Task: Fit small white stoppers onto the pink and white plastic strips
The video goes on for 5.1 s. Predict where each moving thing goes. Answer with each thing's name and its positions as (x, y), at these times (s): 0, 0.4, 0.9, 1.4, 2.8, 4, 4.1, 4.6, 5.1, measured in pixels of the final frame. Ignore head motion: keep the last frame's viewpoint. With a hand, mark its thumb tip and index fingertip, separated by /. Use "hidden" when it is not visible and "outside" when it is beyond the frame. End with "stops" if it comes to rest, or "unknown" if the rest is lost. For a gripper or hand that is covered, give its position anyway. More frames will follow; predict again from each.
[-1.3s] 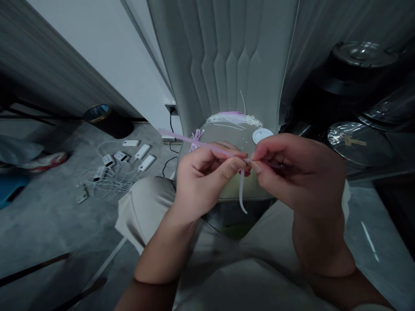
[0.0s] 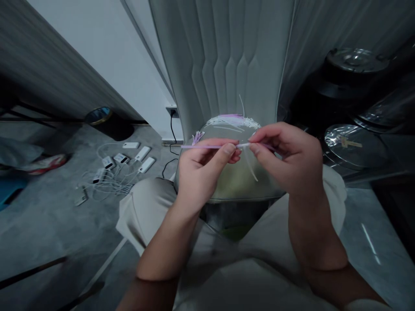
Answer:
pink plastic strip: (227, 146) (232, 142) (230, 125) (256, 127) (225, 139) stops
white plastic strip: (249, 164) (240, 163) (248, 153) (254, 153) (234, 154) stops
left hand: (233, 143)/(234, 143) (222, 136)/(228, 138) (196, 126)/(191, 124) (212, 136)/(214, 150) (210, 144)/(214, 150) (227, 156)/(230, 157) stops
right hand: (251, 147)/(248, 146) (247, 144)/(245, 144) (261, 129)/(259, 129) (266, 129)/(265, 131) (227, 137)/(228, 138) (260, 122)/(260, 123) (260, 125)/(259, 127) (262, 131)/(261, 131) (260, 130)/(262, 132)

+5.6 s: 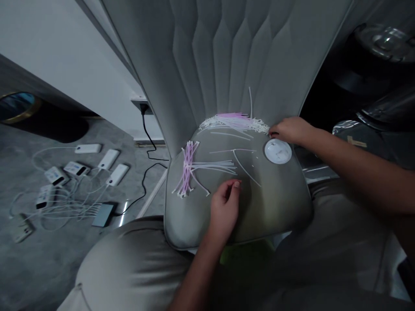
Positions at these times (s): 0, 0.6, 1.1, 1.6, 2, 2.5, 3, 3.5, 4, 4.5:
left hand: (237, 182)/(241, 184) (236, 181)/(240, 183) (237, 181)/(240, 183) (236, 181)/(238, 182) (235, 181)/(238, 182) (235, 181)/(238, 182) (236, 180)/(238, 182) (236, 180)/(239, 183) (234, 180)/(230, 203) (233, 181)/(224, 206)
right hand: (272, 136)/(271, 136) (273, 135)/(273, 137) (275, 135)/(274, 137) (277, 133)/(276, 135) (276, 135)/(276, 136) (274, 137)/(274, 136) (276, 135)/(275, 136) (274, 133)/(273, 133) (250, 145)/(249, 146) (252, 143)/(250, 144)

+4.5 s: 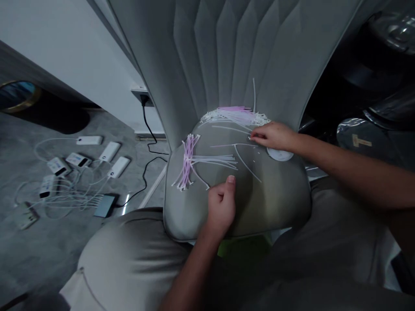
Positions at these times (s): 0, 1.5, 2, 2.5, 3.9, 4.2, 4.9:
small white stopper: hidden (245, 167) (248, 183) (248, 186) (242, 182) stops
left hand: (234, 175)/(224, 200) (239, 178)/(240, 176) (247, 184)/(248, 183) (248, 183)/(244, 186) (241, 181)/(238, 180) stops
right hand: (254, 138)/(252, 139) (247, 170)/(248, 169) (250, 188)/(251, 185) (254, 178)/(255, 182) (280, 127)/(279, 130) (270, 133)/(271, 138) (268, 134)/(269, 138)

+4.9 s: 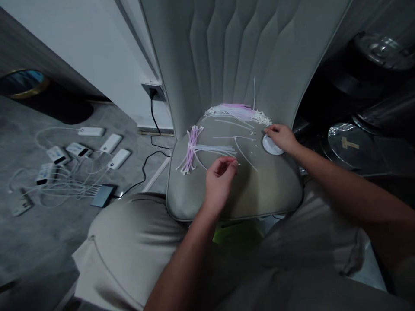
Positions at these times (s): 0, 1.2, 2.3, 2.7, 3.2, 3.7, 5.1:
round white lid: (274, 143) (274, 143) (274, 143) (274, 143) (273, 143) (274, 141) (275, 133)
right hand: (264, 130)/(265, 134) (264, 132)/(264, 130) (263, 132)/(263, 131) (263, 131)/(264, 132) (265, 145)/(262, 132) (271, 155)/(262, 133) (270, 145)/(267, 124)

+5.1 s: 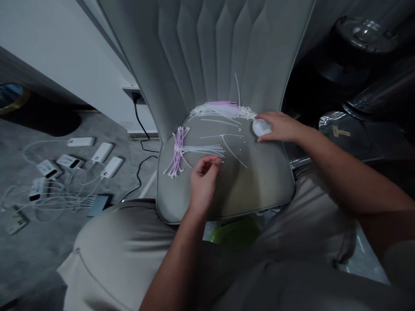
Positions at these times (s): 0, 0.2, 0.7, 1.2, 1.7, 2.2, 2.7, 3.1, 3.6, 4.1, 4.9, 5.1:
pink plastic strip: (222, 135) (222, 135) (222, 135) (222, 135) (222, 135) (208, 137) (201, 130) (214, 138) (237, 162) (340, 113) (332, 120) (331, 120)
white plastic strip: (233, 154) (233, 154) (233, 154) (233, 154) (233, 154) (239, 160) (234, 162) (242, 184) (289, 170) (336, 156) (346, 146) (343, 142)
small white stopper: (222, 162) (223, 162) (223, 162) (223, 161) (209, 152) (193, 142) (177, 132) (186, 139) (226, 169) (243, 146) hidden hidden
left hand: (220, 160)/(218, 160) (221, 160)/(219, 160) (221, 160)/(219, 160) (220, 159)/(218, 159) (216, 157)/(213, 151) (192, 136)/(190, 135) (171, 125)/(173, 125) (184, 140)/(183, 136) (223, 169)/(221, 163) (244, 146)/(237, 144) (268, 130)/(267, 129) (269, 130)/(268, 132)
right hand: (258, 140)/(254, 119) (257, 146)/(250, 125) (261, 144)/(251, 123) (262, 143)/(251, 120) (261, 116)/(266, 126) (210, 140)/(209, 136) (203, 134)/(201, 134) (218, 150)/(208, 141) (246, 168)/(237, 170) (347, 107)/(342, 116) (350, 102)/(335, 112) (347, 103)/(336, 112)

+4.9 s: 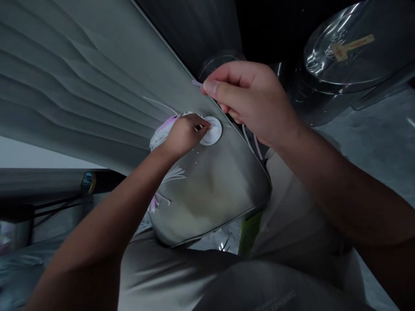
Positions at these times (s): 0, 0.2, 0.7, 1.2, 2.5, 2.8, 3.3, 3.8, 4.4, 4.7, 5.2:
white plastic strip: (246, 138) (243, 132) (239, 133) (233, 139) (84, 282) outside outside outside outside outside outside
small white stopper: hidden hidden hidden hidden (142, 209) (83, 260) (39, 291) (69, 266) (70, 266) (69, 267) (74, 263)
left hand: (210, 129)/(211, 127) (212, 128)/(215, 129) (213, 130)/(212, 135) (214, 131)/(213, 136) (134, 213)/(141, 204) (77, 264)/(83, 256) (39, 290)/(38, 288) (50, 278)/(67, 263) (51, 278)/(68, 264) (56, 277)/(66, 269) (58, 275)/(79, 257)
right hand: (196, 76)/(205, 94) (202, 75)/(208, 93) (202, 78)/(207, 94) (201, 79)/(208, 94) (166, 177)/(161, 178) (108, 249)/(104, 252) (81, 266)/(58, 284) (90, 262)/(71, 269) (93, 257)/(68, 275) (91, 258)/(71, 274) (97, 256)/(73, 275)

